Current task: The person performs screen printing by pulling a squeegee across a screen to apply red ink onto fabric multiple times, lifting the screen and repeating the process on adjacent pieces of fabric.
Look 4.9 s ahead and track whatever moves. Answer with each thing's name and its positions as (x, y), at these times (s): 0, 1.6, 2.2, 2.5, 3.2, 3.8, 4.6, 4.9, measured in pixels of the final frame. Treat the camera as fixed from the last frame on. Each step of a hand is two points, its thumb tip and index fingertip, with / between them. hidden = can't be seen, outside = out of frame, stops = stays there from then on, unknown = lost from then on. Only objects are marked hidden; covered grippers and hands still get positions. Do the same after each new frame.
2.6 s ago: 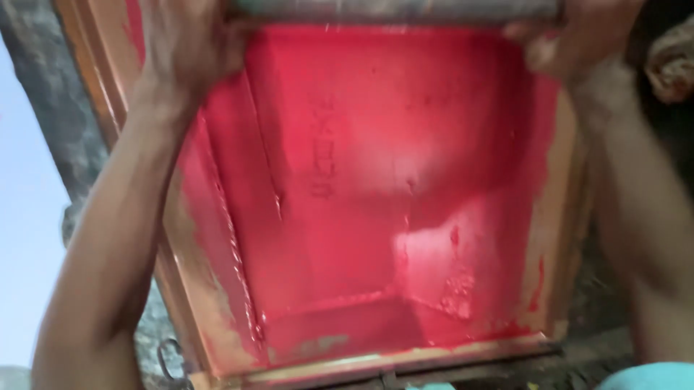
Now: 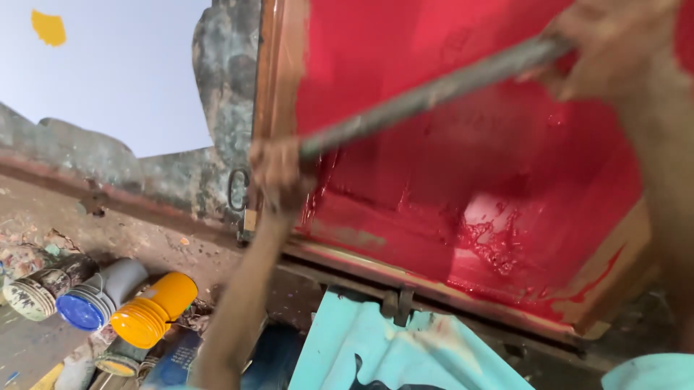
long grey squeegee: (428, 97) outside outside outside outside stops
wooden printing screen with red ink: (477, 97) (477, 97) (477, 97) (477, 97) (480, 22) (528, 32) (637, 59) (643, 58)
left hand: (303, 151)/(297, 139) outside (328, 350)/(339, 353) (336, 340)/(341, 344) (208, 140)/(227, 146) (235, 164)/(242, 159) (321, 220)/(321, 212) (351, 236)/(329, 219)

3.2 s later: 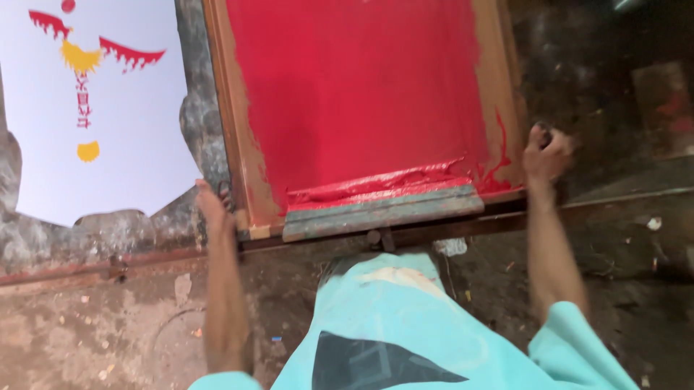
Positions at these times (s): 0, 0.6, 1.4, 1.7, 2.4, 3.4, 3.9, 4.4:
wooden printing screen with red ink: (363, 65) (383, 52) (433, 29) (426, 23) (412, 22) (338, 26) stops
left hand: (198, 176)/(214, 184) (217, 180)/(224, 183) (291, 205)/(291, 203) (317, 206)/(296, 200) (275, 177)/(262, 171) (367, 68)/(375, 25) (570, 144)/(666, 94) outside
right hand: (535, 126)/(555, 126) (597, 121)/(587, 132) (598, 107)/(651, 92) (599, 104)/(639, 94) (559, 122)/(576, 109) outside (243, 42)/(193, 13) outside

